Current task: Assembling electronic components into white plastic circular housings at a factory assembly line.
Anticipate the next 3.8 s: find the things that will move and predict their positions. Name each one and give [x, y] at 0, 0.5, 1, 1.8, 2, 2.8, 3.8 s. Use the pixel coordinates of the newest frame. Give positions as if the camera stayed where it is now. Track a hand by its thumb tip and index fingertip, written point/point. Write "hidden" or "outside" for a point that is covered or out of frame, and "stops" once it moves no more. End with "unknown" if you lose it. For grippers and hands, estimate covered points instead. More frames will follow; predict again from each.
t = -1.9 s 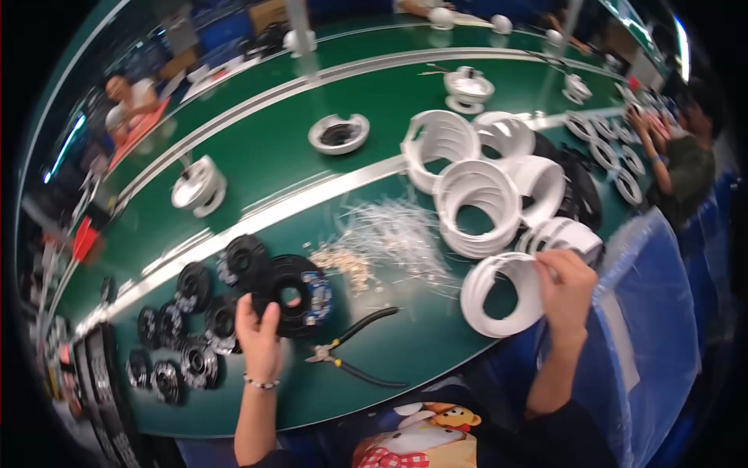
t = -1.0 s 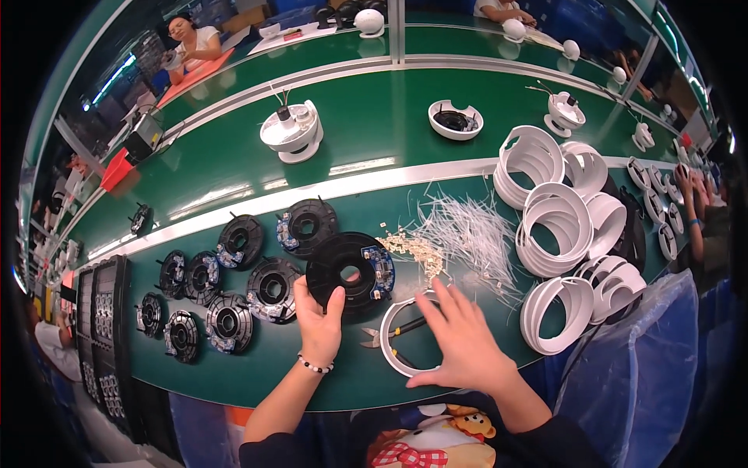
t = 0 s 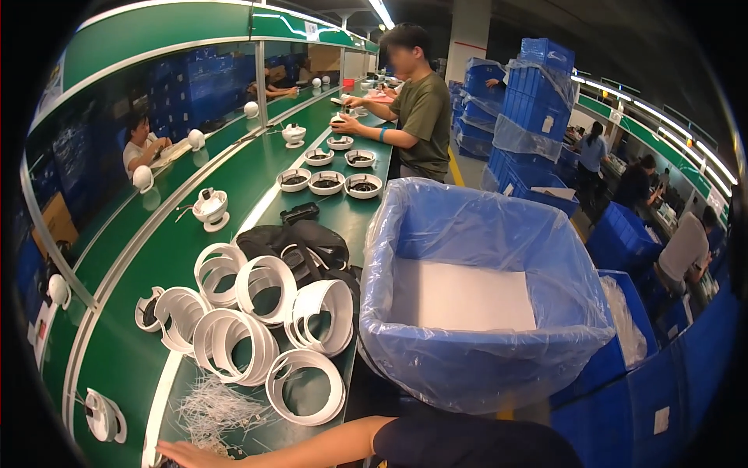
black disc with circuit board: hidden hidden outside outside outside outside [116, 457]
white plastic ring: hidden hidden outside outside outside outside [115, 456]
left hand: outside outside/[176, 454] outside outside outside outside unknown
right hand: outside/[161, 454] outside outside outside outside outside outside

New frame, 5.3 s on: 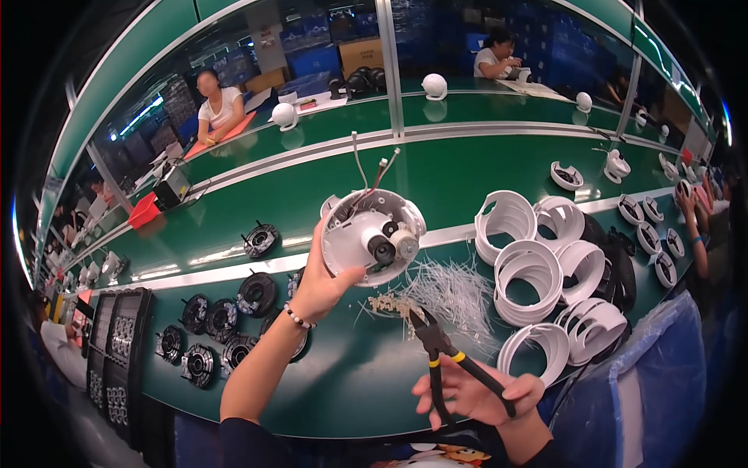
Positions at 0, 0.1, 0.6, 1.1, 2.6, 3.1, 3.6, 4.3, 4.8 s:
black and yellow cutting pliers: [450, 360] [455, 358] [440, 311] [435, 311] [424, 393] [422, 376] [377, 402] [369, 386] [369, 386]
white camera housing with wires: [372, 238] [375, 247] [384, 261] [393, 263] [350, 181] [403, 180] stops
black disc with circuit board: [261, 240] [261, 240] [261, 240] [261, 240] [261, 240] [289, 224] [333, 232] [341, 315] [340, 299]
white plastic ring: [534, 355] [534, 355] [534, 355] [534, 355] [534, 355] [534, 355] [534, 355] [535, 353] [402, 364]
left hand: [363, 272]/[339, 210] [358, 284]/[339, 216] [362, 299]/[353, 231] [366, 300]/[366, 238] [358, 181]/[362, 181] [350, 214]/[335, 201] [330, 230]/[324, 235] [302, 322]/[305, 311] [324, 322]/[317, 308]
right hand: [516, 395]/[431, 358] [512, 402]/[434, 351] [462, 355]/[437, 297] [455, 348]/[431, 297] [446, 419]/[423, 388] [451, 416]/[431, 386] [393, 427]/[379, 395] [502, 371]/[519, 375] [396, 408]/[407, 406]

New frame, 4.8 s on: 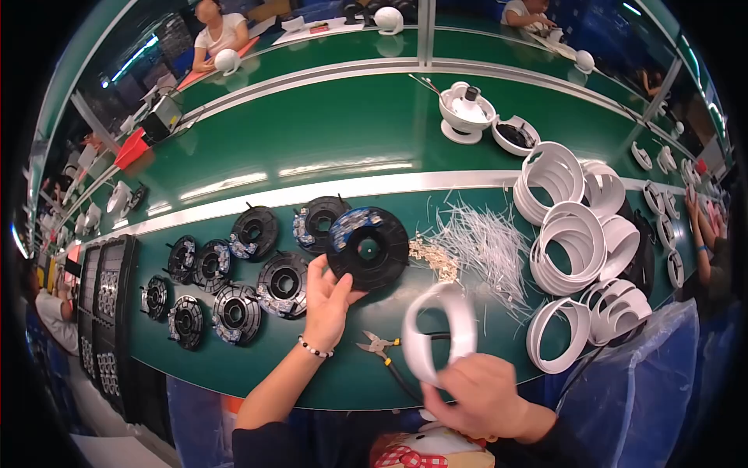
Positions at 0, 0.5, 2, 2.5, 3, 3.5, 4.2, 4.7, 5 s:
black disc with circuit board: [368, 248] [345, 274] [376, 286] [368, 298] [362, 302] [359, 296] [362, 255] [386, 141] [453, 138]
white plastic ring: [441, 335] [401, 340] [396, 283] [375, 304] [369, 308] [364, 303] [359, 253] [385, 142] [453, 140]
left hand: [338, 273]/[329, 253] [329, 259]/[336, 251] [338, 265]/[389, 262] [328, 265]/[390, 268] [329, 276]/[384, 274] [342, 289]/[384, 280] [319, 233]/[354, 223] [361, 131]/[367, 133] [425, 216]/[412, 217]
right hand: [428, 385]/[442, 385] [404, 384]/[388, 316] [380, 345]/[417, 242] [368, 353]/[383, 268] [374, 359]/[376, 272] [370, 355]/[375, 269] [376, 326]/[410, 276] [383, 311]/[407, 267] [476, 243]/[464, 221]

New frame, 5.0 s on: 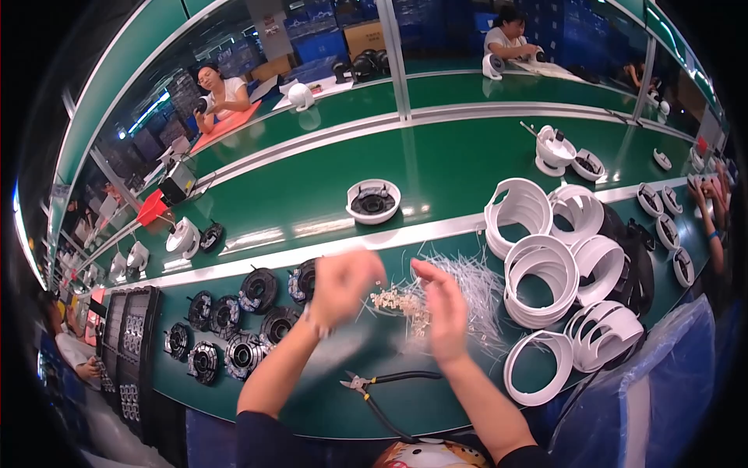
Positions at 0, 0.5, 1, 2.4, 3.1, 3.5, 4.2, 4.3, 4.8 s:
black disc with circuit board: [212, 238] [212, 238] [212, 238] [212, 238] [264, 223] [277, 220] [292, 244] [305, 281] [339, 322]
white plastic ring: [540, 367] [540, 367] [540, 367] [540, 367] [540, 367] [542, 374] [534, 362] [534, 360] [463, 396]
left hand: [375, 272]/[368, 273] [422, 465]/[415, 443] outside [389, 409]/[400, 390] [263, 209]/[267, 207] [282, 224]/[264, 193] [272, 239]/[268, 227] [282, 274]/[279, 261] [328, 330]/[322, 305]
right hand: [423, 291]/[412, 272] [374, 460]/[376, 456] outside [452, 421]/[438, 390] [539, 402]/[550, 390] [521, 404]/[571, 367] [503, 387]/[567, 350] [505, 384]/[564, 351] [437, 431]/[484, 377]

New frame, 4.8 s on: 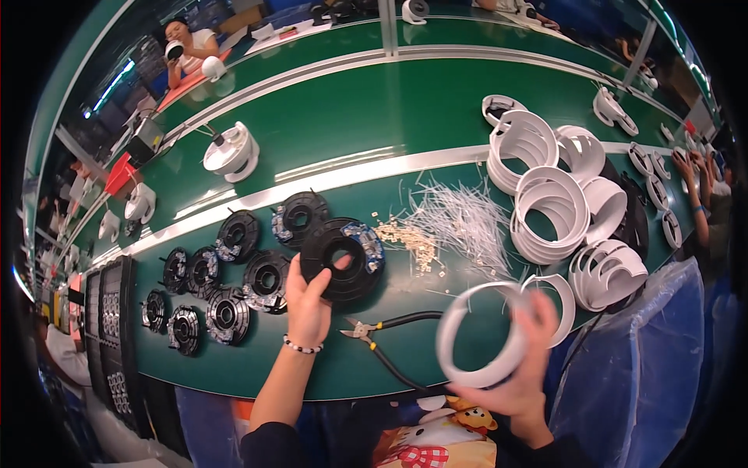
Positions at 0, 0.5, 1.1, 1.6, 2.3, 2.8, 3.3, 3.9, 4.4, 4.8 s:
black and yellow cutting pliers: [386, 338] [386, 338] [386, 338] [386, 338] [386, 338] [386, 338] [386, 338] [391, 336] [415, 333] [513, 306]
black disc with circuit board: [342, 260] [311, 270] [335, 258] [333, 257] [320, 269] [311, 261] [288, 189] [304, 125] stops
white plastic ring: [484, 336] [397, 329] [357, 254] [358, 258] [337, 272] [320, 263] [292, 194] [304, 127] stops
white camera housing with wires: [231, 152] [231, 152] [231, 152] [231, 152] [231, 152] [231, 152] [231, 152] [231, 152] [365, 105] [407, 99]
left hand: [327, 273]/[316, 245] [328, 280]/[316, 253] [332, 269]/[361, 243] [312, 251]/[363, 235] [307, 256]/[364, 239] [306, 268]/[349, 235] [264, 194]/[282, 187] [242, 160]/[233, 149] [365, 117]/[377, 138] [385, 136]/[375, 111]
right hand: [459, 378]/[511, 312] [404, 373]/[406, 298] [360, 311]/[399, 204] [368, 311]/[397, 213] [362, 329]/[368, 232] [341, 327]/[367, 226] [385, 368]/[396, 292] [428, 378]/[414, 320] [447, 345]/[446, 322] [494, 355]/[495, 302]

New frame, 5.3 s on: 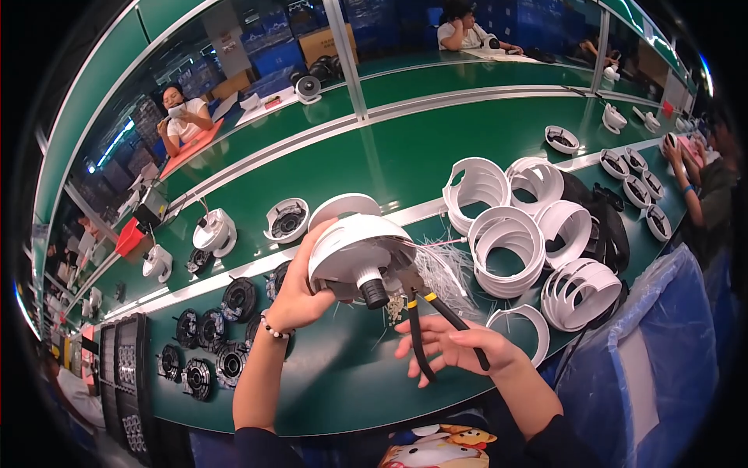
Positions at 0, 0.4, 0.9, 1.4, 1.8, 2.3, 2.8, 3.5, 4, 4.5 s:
black and yellow cutting pliers: [429, 310] [438, 322] [434, 293] [421, 312] [423, 303] [411, 308] [426, 297] [440, 305] [438, 291] [410, 292]
white camera housing with wires: [360, 257] [370, 272] [358, 211] [402, 162] [417, 154] stops
white camera housing with wires: [214, 232] [214, 232] [214, 232] [214, 232] [214, 232] [250, 200] [351, 236] [394, 266] [386, 169] [321, 165]
left hand: [331, 291]/[338, 221] [336, 303]/[352, 235] [339, 242]/[333, 190] [402, 170]/[400, 160] [309, 173]/[319, 188] [268, 217]/[264, 209] [321, 280]/[317, 230] [340, 304]/[353, 245] [330, 211]/[322, 171] [328, 186]/[331, 189]
right hand: [453, 336]/[401, 329] [448, 345]/[402, 333] [434, 321]/[412, 312] [422, 358]/[413, 325] [431, 362]/[421, 324] [428, 357]/[410, 327] [454, 322]/[399, 324] [441, 317]/[408, 329] [440, 316]/[406, 314] [439, 339]/[403, 336]

